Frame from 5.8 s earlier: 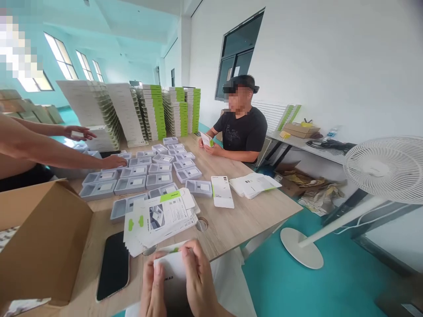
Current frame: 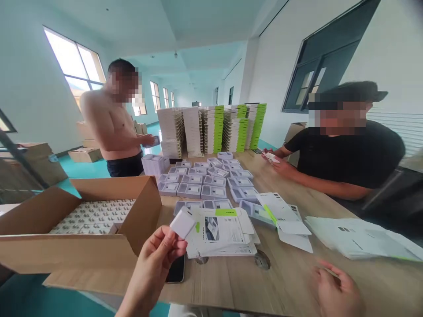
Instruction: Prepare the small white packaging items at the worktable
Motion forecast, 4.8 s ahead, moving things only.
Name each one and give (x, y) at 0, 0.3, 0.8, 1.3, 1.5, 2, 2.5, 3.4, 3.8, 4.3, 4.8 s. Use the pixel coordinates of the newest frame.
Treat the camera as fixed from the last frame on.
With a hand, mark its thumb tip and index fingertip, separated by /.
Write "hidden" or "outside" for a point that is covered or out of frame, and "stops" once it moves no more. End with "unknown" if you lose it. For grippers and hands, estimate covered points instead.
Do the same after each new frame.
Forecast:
small white charger plug: (182, 223) (214, 244) (221, 248) (237, 255) (239, 255) (236, 256) (240, 255) (240, 259) stops
left hand: (174, 233)/(171, 239) (207, 255)/(206, 251) (219, 272)/(218, 262) (242, 279)/(241, 289) (245, 279)/(242, 295) (238, 267)/(234, 246) (235, 265)/(235, 243) (236, 266)/(241, 247) stops
right hand: (318, 267)/(317, 264) (320, 271)/(315, 266) (251, 259)/(239, 224) (237, 236)/(245, 260) (238, 238)/(238, 249) (239, 265)/(228, 261) (245, 261)/(228, 249) (253, 262)/(233, 247) (253, 265)/(234, 251) (253, 265)/(232, 247) (255, 263)/(233, 247)

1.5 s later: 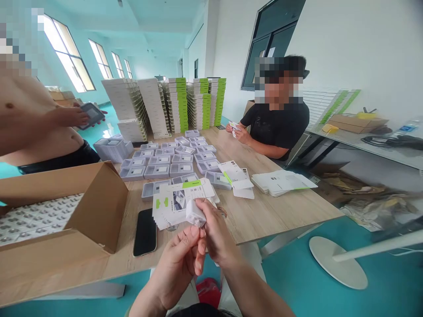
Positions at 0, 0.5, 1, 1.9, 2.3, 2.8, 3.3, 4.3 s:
left hand: (198, 228)/(199, 240) (196, 222)/(192, 207) (193, 221)/(192, 204) (194, 221)/(196, 206) stops
right hand: (195, 200)/(196, 209) (192, 219)/(186, 219) (198, 215)/(188, 211) (202, 213)/(190, 207) stops

